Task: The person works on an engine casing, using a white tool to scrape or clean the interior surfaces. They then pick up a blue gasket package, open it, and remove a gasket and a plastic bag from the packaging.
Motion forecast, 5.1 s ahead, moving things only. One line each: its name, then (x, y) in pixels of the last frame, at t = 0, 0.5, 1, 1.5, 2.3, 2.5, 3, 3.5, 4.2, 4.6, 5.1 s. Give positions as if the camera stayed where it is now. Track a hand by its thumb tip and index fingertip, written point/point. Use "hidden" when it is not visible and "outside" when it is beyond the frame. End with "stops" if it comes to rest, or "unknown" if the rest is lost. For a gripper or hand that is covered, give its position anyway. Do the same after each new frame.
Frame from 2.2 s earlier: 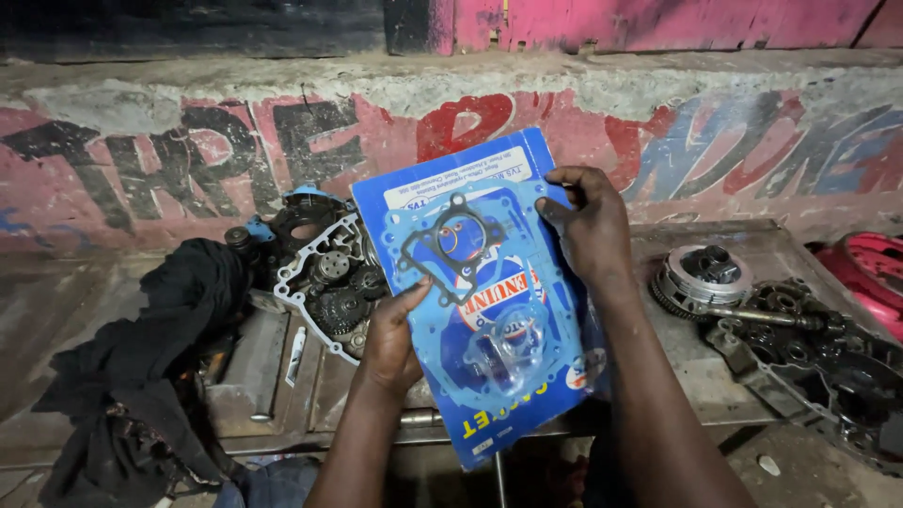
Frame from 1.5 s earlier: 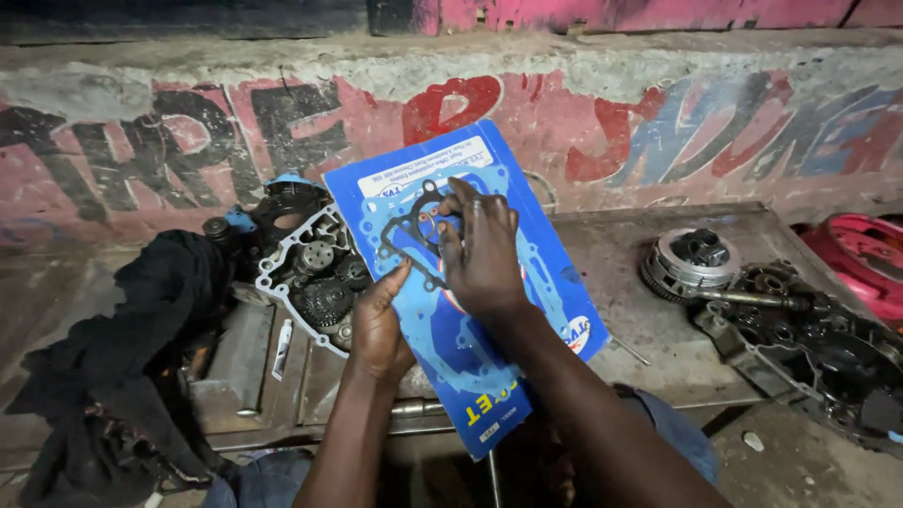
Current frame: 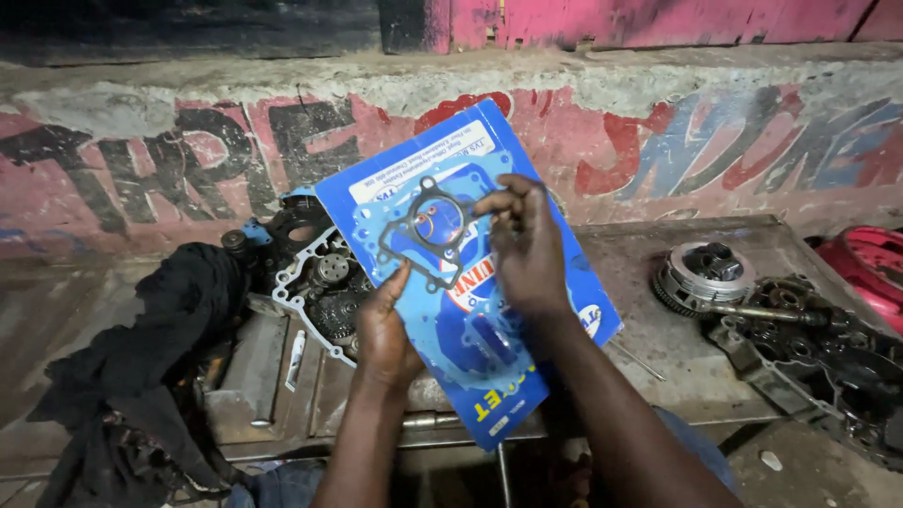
blue gasket package: (468, 271) (449, 284) (460, 297) (460, 295) (475, 274) (487, 291) (464, 289) (466, 294) (475, 284) (490, 272) (491, 299)
left hand: (404, 268)/(428, 261) (415, 268)/(425, 259) (426, 264)/(425, 265) (425, 268)/(425, 262) (444, 267)/(442, 274) (459, 277)/(466, 296) (429, 277)/(442, 282) (442, 274)/(446, 277) (432, 267)/(435, 276) (422, 267)/(430, 274) (420, 277)/(423, 295)
right hand: (496, 226)/(495, 183) (466, 235)/(464, 204) (459, 235)/(456, 223) (502, 210)/(504, 189) (554, 177)/(501, 198) (522, 195)/(468, 222) (493, 202)/(486, 211) (457, 256)/(461, 258) (452, 277)/(463, 276) (446, 270)/(454, 279) (480, 248)/(470, 246)

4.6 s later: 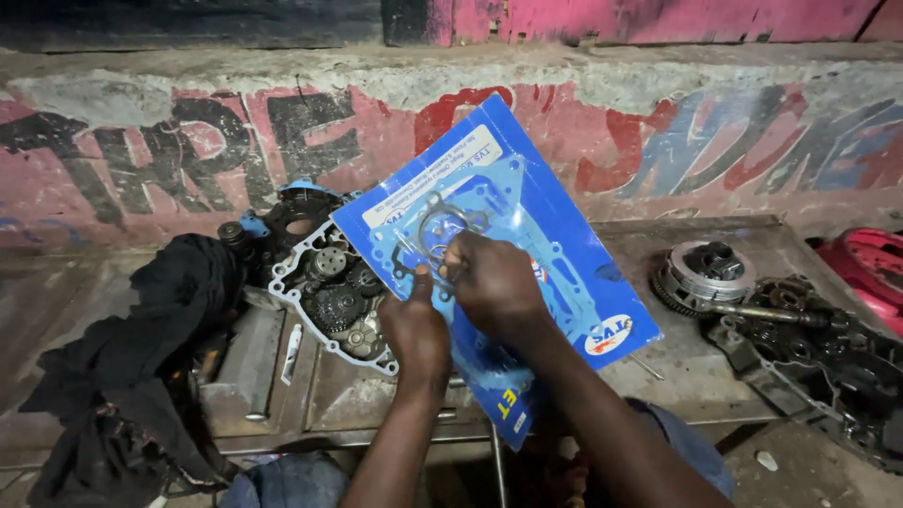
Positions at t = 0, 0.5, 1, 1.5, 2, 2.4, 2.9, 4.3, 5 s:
blue gasket package: (494, 268) (494, 295) (500, 298) (503, 307) (513, 310) (516, 313) (537, 307) (559, 308) (553, 330)
left hand: (425, 262)/(433, 269) (423, 272)/(426, 290) (437, 268)/(433, 286) (455, 271)/(462, 293) (461, 258)/(462, 280) (455, 267)/(459, 290) (474, 254)/(449, 279) (511, 259)/(482, 274) (488, 261)/(475, 269)
right hand: (450, 266)/(457, 274) (485, 244)/(474, 241) (465, 258)/(456, 241) (474, 261)/(472, 257) (485, 245)/(477, 246) (484, 251)/(478, 249) (525, 265)/(511, 261) (521, 282)/(517, 289) (522, 301)/(524, 302)

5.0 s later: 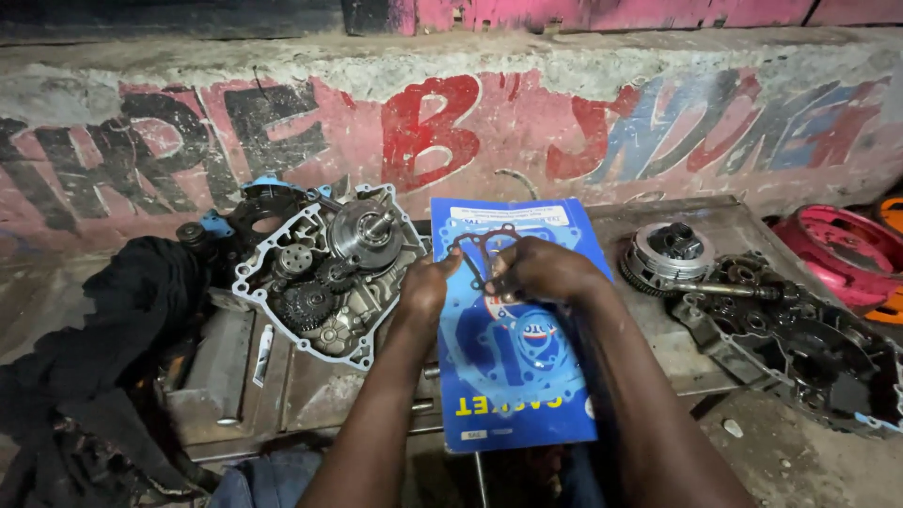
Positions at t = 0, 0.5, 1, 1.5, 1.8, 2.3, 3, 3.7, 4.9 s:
blue gasket package: (525, 317) (517, 310) (513, 307) (515, 301) (518, 290) (512, 288) (508, 293) (493, 306) (503, 323)
clear plastic wrap: hidden hidden hidden hidden hidden (484, 307) (479, 310) (476, 315) (471, 336)
left hand: (458, 252)/(447, 261) (454, 242)/(425, 249) (445, 242)/(426, 251) (462, 242)/(443, 250) (480, 296)/(456, 259) (505, 306)/(459, 252) (479, 272)/(458, 266) (459, 266)/(448, 259) (437, 272)/(422, 257)
right hand: (494, 291)/(496, 291) (470, 278)/(485, 285) (471, 296)/(484, 301) (468, 288)/(483, 286) (471, 273)/(485, 254) (465, 259)/(483, 272) (466, 263)/(472, 266) (450, 277)/(455, 272) (433, 246)/(442, 247)

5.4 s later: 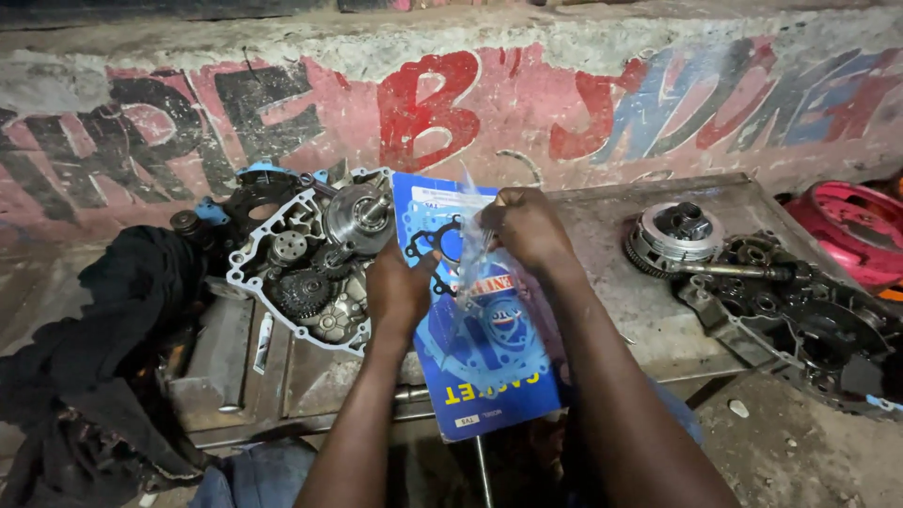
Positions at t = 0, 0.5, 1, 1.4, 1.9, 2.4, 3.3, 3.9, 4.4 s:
blue gasket package: (483, 299) (489, 286) (488, 278) (490, 284) (490, 285) (490, 291) (487, 290) (491, 279) (490, 282)
clear plastic wrap: (483, 275) (503, 293) (506, 292) (505, 296) (505, 288) (509, 297) (501, 299) (512, 289) (509, 295)
left hand: (439, 251)/(419, 241) (431, 247)/(412, 235) (452, 266)/(413, 252) (449, 256)/(418, 243) (450, 266)/(426, 252) (449, 269)/(422, 258) (443, 272)/(400, 269) (491, 237)/(503, 229) (460, 256)/(474, 251)
right hand: (481, 217)/(492, 228) (504, 256)/(526, 261) (511, 270)/(530, 270) (527, 217)/(529, 217) (519, 228)/(523, 232) (537, 273)/(536, 271) (526, 234)/(529, 235) (525, 203)/(528, 210) (555, 210)/(564, 218)

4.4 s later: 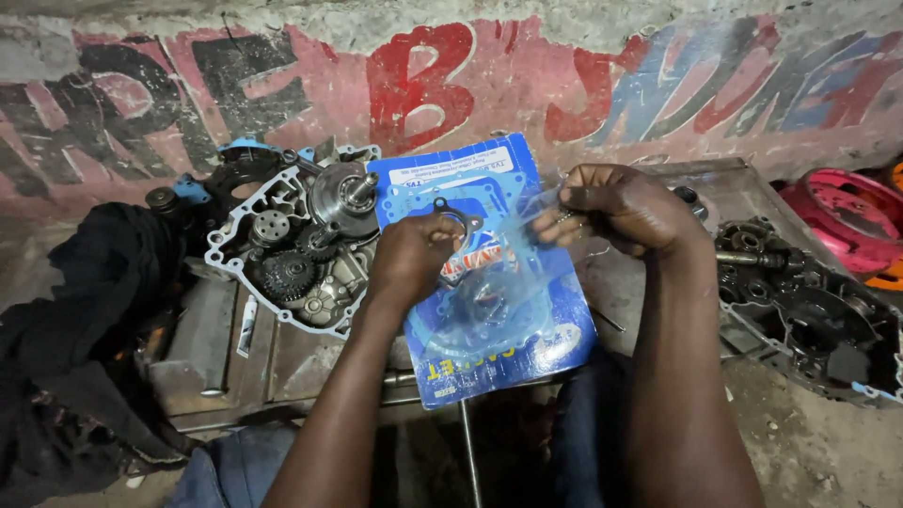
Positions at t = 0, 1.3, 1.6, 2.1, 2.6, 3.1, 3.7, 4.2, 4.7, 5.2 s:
blue gasket package: (481, 265) (479, 269) (477, 265) (480, 271) (483, 269) (483, 270) (479, 271) (474, 279) (480, 280) (485, 287)
clear plastic wrap: (501, 279) (504, 281) (502, 281) (472, 264) (482, 274) (483, 278) (479, 274) (498, 276) (530, 250) (535, 257)
left hand: (451, 238)/(465, 233) (447, 243)/(457, 241) (429, 235)/(437, 226) (427, 329)/(424, 326) (429, 325)/(424, 349) (448, 325)/(447, 343) (433, 335)/(424, 329) (421, 330)/(417, 324) (414, 339)/(408, 325) (416, 336)/(408, 347)
right hand: (550, 191)/(559, 199) (548, 191)/(556, 197) (543, 171)/(549, 182) (519, 164)/(513, 172) (460, 353)/(461, 338) (433, 355)/(441, 349) (479, 304)/(493, 336) (513, 283)/(507, 298) (595, 257)/(574, 251) (576, 223)/(588, 231)

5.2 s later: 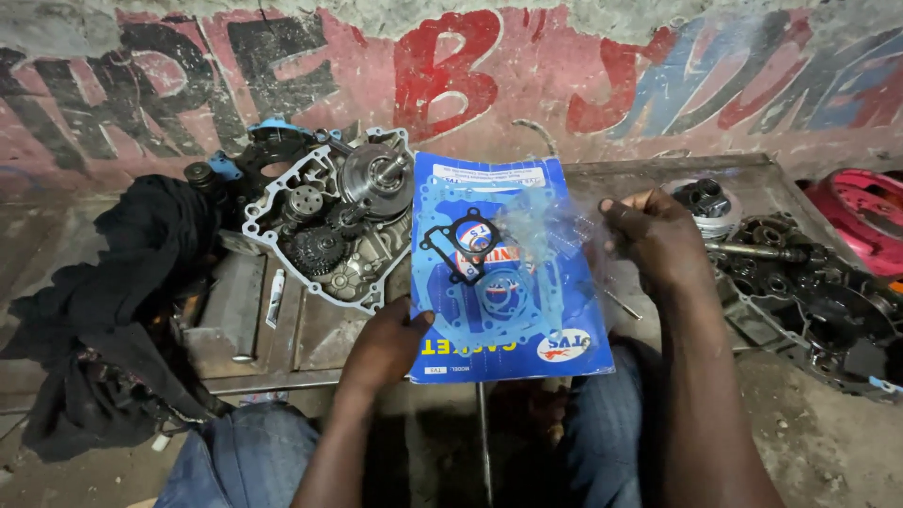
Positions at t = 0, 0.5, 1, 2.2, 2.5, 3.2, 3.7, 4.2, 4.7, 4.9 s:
blue gasket package: (505, 268) (500, 263) (514, 261) (515, 261) (515, 261) (515, 266) (520, 265) (519, 265) (512, 248) (506, 251)
clear plastic wrap: (557, 237) (580, 239) (580, 239) (580, 239) (580, 239) (580, 239) (580, 239) (580, 239) (563, 243) (554, 247)
left hand: (437, 312)/(428, 323) (439, 313)/(428, 330) (435, 309)/(441, 325) (430, 295)/(420, 292) (425, 297)/(415, 290) (422, 293)/(426, 285) (432, 279)/(436, 272) (427, 259)/(431, 252) (408, 263)/(413, 251) (402, 267)/(408, 254)
right hand: (599, 206)/(611, 215) (507, 258)/(507, 249) (460, 327)/(465, 327) (457, 305)/(459, 302) (458, 307)/(461, 304) (458, 312)/(462, 307) (466, 294)/(468, 292) (458, 302)/(464, 297) (563, 313)/(572, 279) (549, 310)/(567, 283)

